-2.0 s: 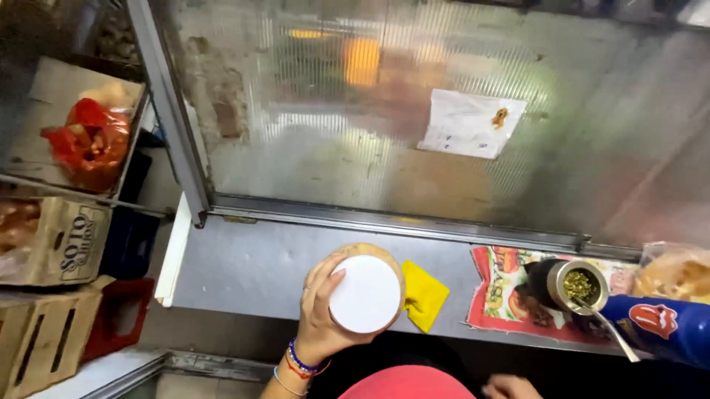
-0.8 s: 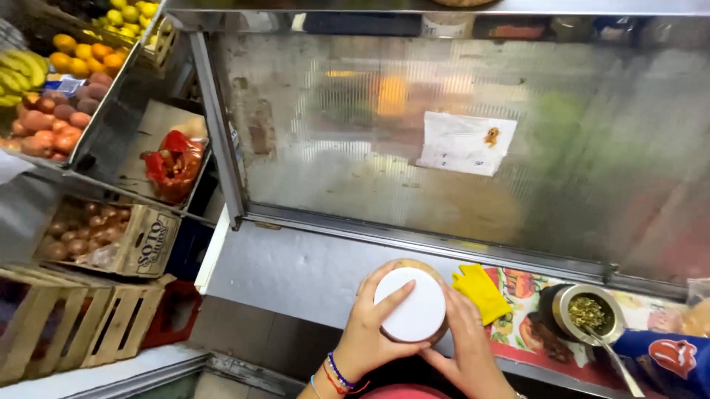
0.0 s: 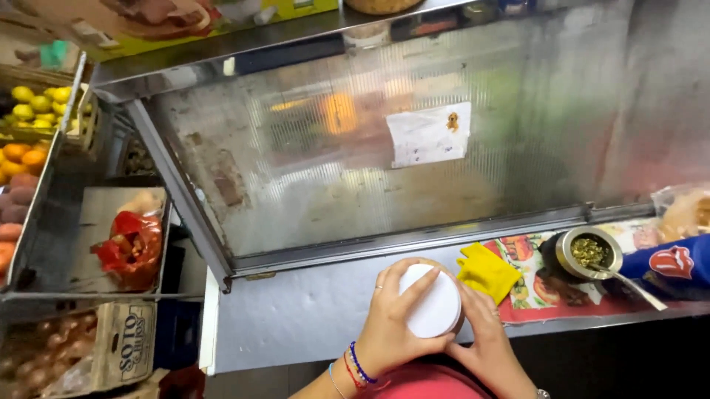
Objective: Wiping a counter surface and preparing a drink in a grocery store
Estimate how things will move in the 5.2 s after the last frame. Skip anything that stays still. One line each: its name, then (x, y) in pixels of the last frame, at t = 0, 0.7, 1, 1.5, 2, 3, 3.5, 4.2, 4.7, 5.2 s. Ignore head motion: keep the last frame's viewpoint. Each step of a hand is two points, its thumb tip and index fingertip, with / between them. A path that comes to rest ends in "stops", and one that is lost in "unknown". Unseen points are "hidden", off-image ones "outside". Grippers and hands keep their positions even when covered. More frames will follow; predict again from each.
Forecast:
clear plastic jar of cereal flakes: (428, 299) (419, 304) (421, 305) (414, 310) (407, 309) (422, 311) (417, 309) (394, 298) stops
white round jar lid: (428, 300) (360, 261) (355, 281) (344, 266) (346, 263) (418, 309) (415, 308) (396, 302) (399, 302) (403, 302)
yellow cleaning cloth: (487, 273) (487, 273) (487, 273) (487, 273) (487, 273) (482, 266) (493, 298) (405, 282) (400, 295) (434, 307)
left hand: (451, 335)/(439, 274) (371, 274)/(357, 238) (354, 276)/(360, 255) (341, 266)/(353, 243) (307, 245)/(365, 236) (427, 350)/(432, 281) (419, 348)/(439, 286) (413, 343)/(376, 249) (411, 348)/(380, 249) (411, 348)/(383, 250)
right hand: (444, 339)/(452, 286) (431, 347)/(458, 294) (420, 360)/(466, 282) (407, 355)/(434, 286) (408, 348)/(430, 279) (467, 293)/(473, 265) (509, 293)/(517, 289) (410, 301)/(398, 288) (418, 305)/(408, 292) (433, 313)/(437, 300)

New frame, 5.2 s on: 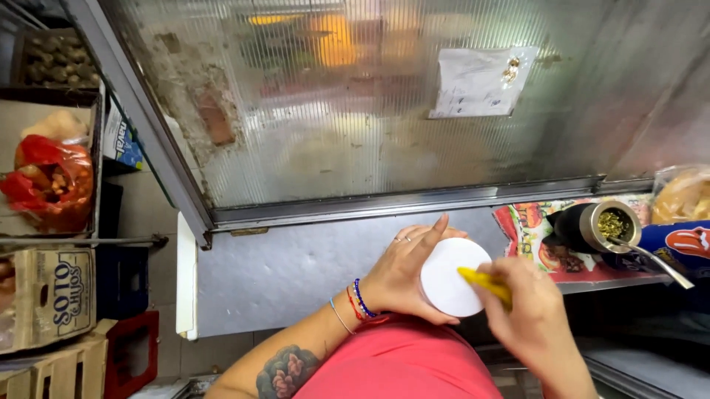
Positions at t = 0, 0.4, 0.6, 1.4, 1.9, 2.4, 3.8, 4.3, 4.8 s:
clear plastic jar of cereal flakes: (453, 274) (454, 276) (453, 274) (453, 275) (454, 277) (452, 274) (434, 276) (440, 273) (432, 274)
white round jar lid: (457, 277) (458, 279) (455, 275) (455, 277) (455, 278) (459, 275) (442, 277) (456, 272) (440, 278)
yellow cleaning cloth: (481, 280) (471, 294) (447, 271) (455, 285) (466, 267) (459, 296) (441, 289) (434, 301) (442, 275)
left hand: (455, 323)/(444, 218) (456, 325)/(446, 219) (459, 319)/(447, 220) (456, 318)/(447, 220) (457, 321)/(448, 218) (456, 322)/(443, 213) (444, 321)/(455, 239) stops
right hand: (476, 285)/(485, 273) (477, 302)/(474, 296) (461, 280)/(456, 279) (467, 290)/(460, 285) (472, 276)/(469, 274) (465, 303)/(462, 301) (439, 271)/(433, 267) (451, 303)/(441, 306) (443, 247)/(442, 251)

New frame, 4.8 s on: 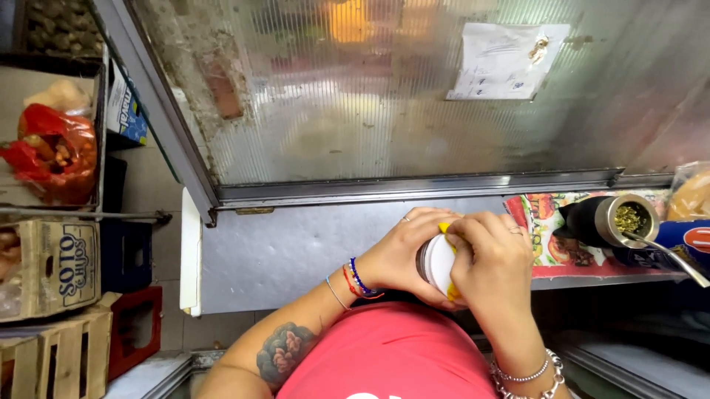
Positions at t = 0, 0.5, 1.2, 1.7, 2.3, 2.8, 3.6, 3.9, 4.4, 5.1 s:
clear plastic jar of cereal flakes: (440, 259) (448, 259) (451, 260) (474, 264) (485, 272) (485, 272) (463, 260) (479, 264) (469, 259) (470, 280)
white round jar lid: (448, 264) (463, 263) (464, 264) (483, 269) (497, 271) (497, 271) (464, 254) (476, 264) (467, 261) (462, 276)
yellow cleaning cloth: (449, 260) (487, 256) (507, 280) (557, 328) (578, 321) (566, 339) (484, 281) (550, 315) (496, 281) (481, 240)
left hand: (455, 310)/(466, 225) (455, 311)/(469, 221) (446, 310)/(461, 223) (487, 289)/(484, 257) (583, 327)/(592, 323) (571, 323)/(575, 299) (462, 290)/(442, 211) (483, 315)/(482, 221) (495, 297)/(465, 215) (473, 324)/(500, 228)
right hand: (453, 232)/(451, 236) (483, 231)/(483, 232) (505, 255)/(509, 257) (597, 307)/(588, 268) (562, 334)/(589, 294) (582, 328)/(581, 325) (486, 324)/(457, 294) (587, 307)/(587, 297) (503, 293)/(503, 253) (473, 256)/(469, 219)

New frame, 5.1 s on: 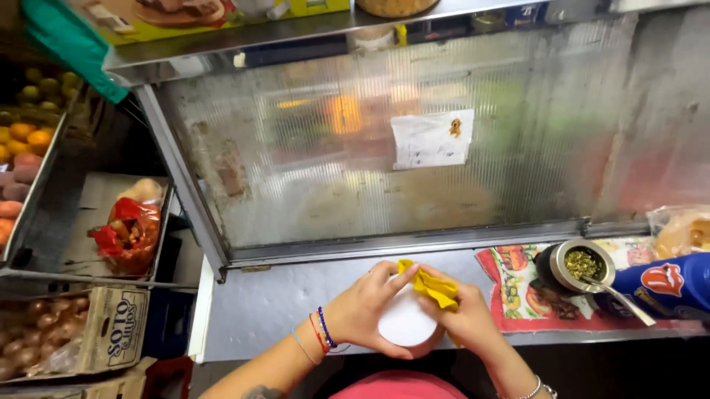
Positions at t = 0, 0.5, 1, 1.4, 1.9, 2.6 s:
clear plastic jar of cereal flakes: (412, 318) (409, 320) (401, 312) (389, 314) (384, 328) (385, 345)
white round jar lid: (407, 316) (410, 317) (408, 308) (396, 309) (392, 328) (397, 353)
yellow cleaning cloth: (430, 285) (452, 300) (459, 289) (433, 285) (430, 307) (399, 294)
left hand: (410, 358)/(418, 266) (417, 361)/(377, 292) (387, 348)/(373, 254) (363, 335)/(383, 248) (393, 375)/(349, 280) (393, 366)/(336, 285)
right hand: (422, 299)/(420, 267) (435, 314)/(446, 286) (429, 336)/(433, 279) (405, 356)/(395, 269) (388, 364)/(385, 286) (360, 354)/(360, 357)

